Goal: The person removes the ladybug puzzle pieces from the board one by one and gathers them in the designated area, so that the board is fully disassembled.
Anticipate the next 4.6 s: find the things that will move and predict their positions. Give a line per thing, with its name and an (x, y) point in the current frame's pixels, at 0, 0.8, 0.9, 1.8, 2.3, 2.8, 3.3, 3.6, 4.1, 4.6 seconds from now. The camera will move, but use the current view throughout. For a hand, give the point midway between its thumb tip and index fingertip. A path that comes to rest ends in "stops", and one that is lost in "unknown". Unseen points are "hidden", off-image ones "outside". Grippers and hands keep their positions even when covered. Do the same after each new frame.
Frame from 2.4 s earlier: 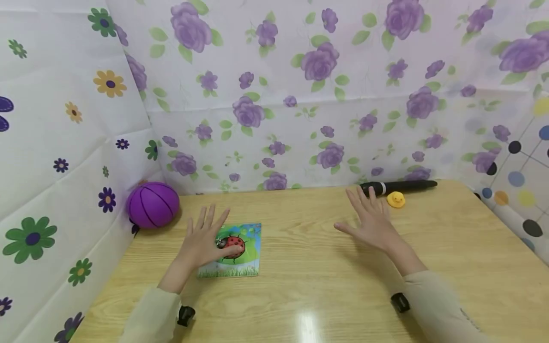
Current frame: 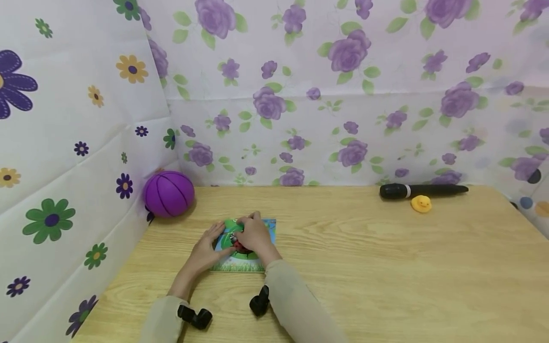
green corner puzzle piece with ladybug antenna: (232, 227) (233, 226) (233, 226) (250, 215) (306, 214) (334, 225) stops
right hand: (234, 225) (234, 224) (234, 223) (256, 209) (309, 207) (336, 215) (335, 216) (335, 216) (336, 214) (311, 213)

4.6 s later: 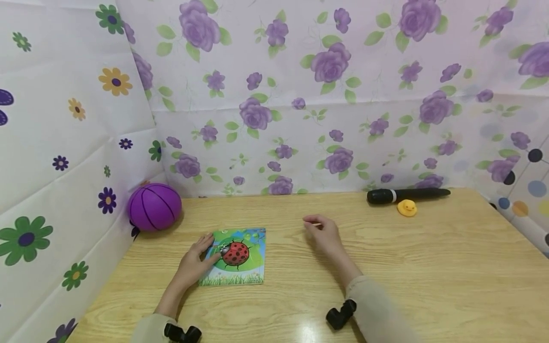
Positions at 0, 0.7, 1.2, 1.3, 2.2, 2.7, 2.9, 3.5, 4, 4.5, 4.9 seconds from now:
blue, green and red edge puzzle piece: (239, 236) (238, 236) (238, 237) (238, 237) (237, 236) (236, 236) (236, 236) (235, 237) (251, 222) (303, 213) (344, 215)
right hand: (300, 220) (242, 235) (241, 235) (240, 235) (240, 234) (239, 235) (239, 236) (239, 238) (254, 222) (305, 208) (345, 209)

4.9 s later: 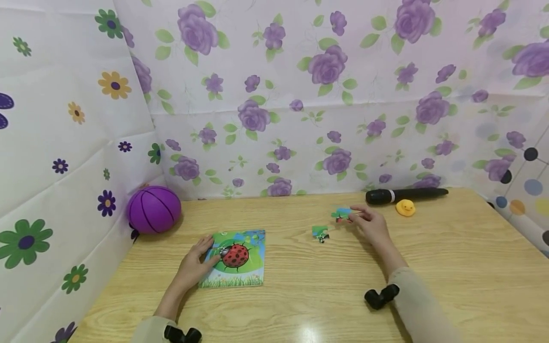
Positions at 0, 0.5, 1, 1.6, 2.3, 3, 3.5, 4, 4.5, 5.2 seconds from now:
blue, green and red edge puzzle piece: (343, 215) (344, 227) stops
blue sky corner puzzle piece: (256, 237) (256, 237) (256, 237) (256, 237) (256, 237) (256, 237) (256, 237) (256, 238) (257, 237) (309, 210)
right hand: (344, 210) (345, 220) (342, 222) (342, 224) (342, 222) (273, 228) (253, 237) (253, 238) (255, 235) (309, 205)

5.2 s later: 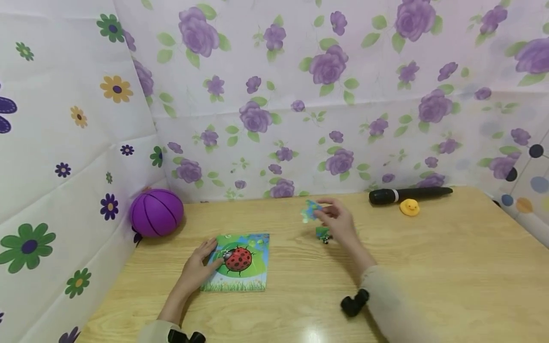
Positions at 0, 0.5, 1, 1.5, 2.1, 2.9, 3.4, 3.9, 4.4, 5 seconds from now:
blue sky corner puzzle piece: (312, 211) (382, 228) (371, 230) stops
right hand: (312, 205) (376, 217) (366, 219) (367, 211) (256, 231) (234, 255) (233, 255) (233, 255) (234, 252) (233, 247)

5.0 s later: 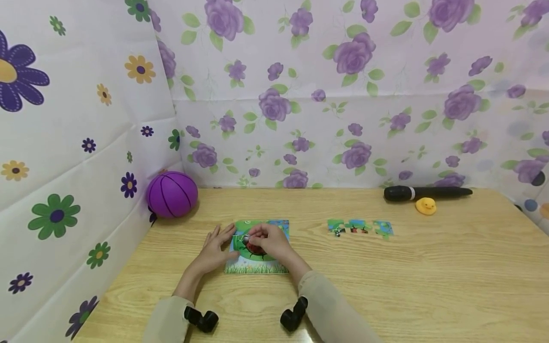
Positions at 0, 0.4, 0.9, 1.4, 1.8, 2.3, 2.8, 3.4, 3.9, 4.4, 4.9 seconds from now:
green puzzle piece with ladybug head: (243, 242) (243, 241) (244, 239) (272, 225) (312, 223) (339, 237) (339, 241) stops
right hand: (246, 234) (244, 238) (246, 234) (273, 216) (313, 216) (339, 228) (341, 236) (341, 239) (316, 233) (259, 235) (258, 243)

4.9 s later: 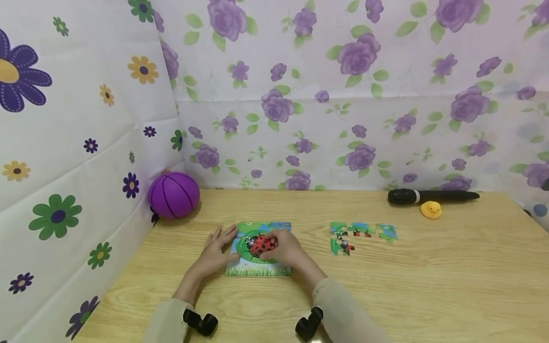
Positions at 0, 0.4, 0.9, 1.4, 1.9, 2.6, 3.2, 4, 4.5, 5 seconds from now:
red black-spotted puzzle piece: (262, 246) (263, 244) (263, 240) (278, 226) (338, 228) (366, 245) stops
right hand: (260, 245) (260, 245) (262, 238) (278, 222) (337, 222) (364, 236) (362, 239) (286, 236) (268, 245) (267, 246)

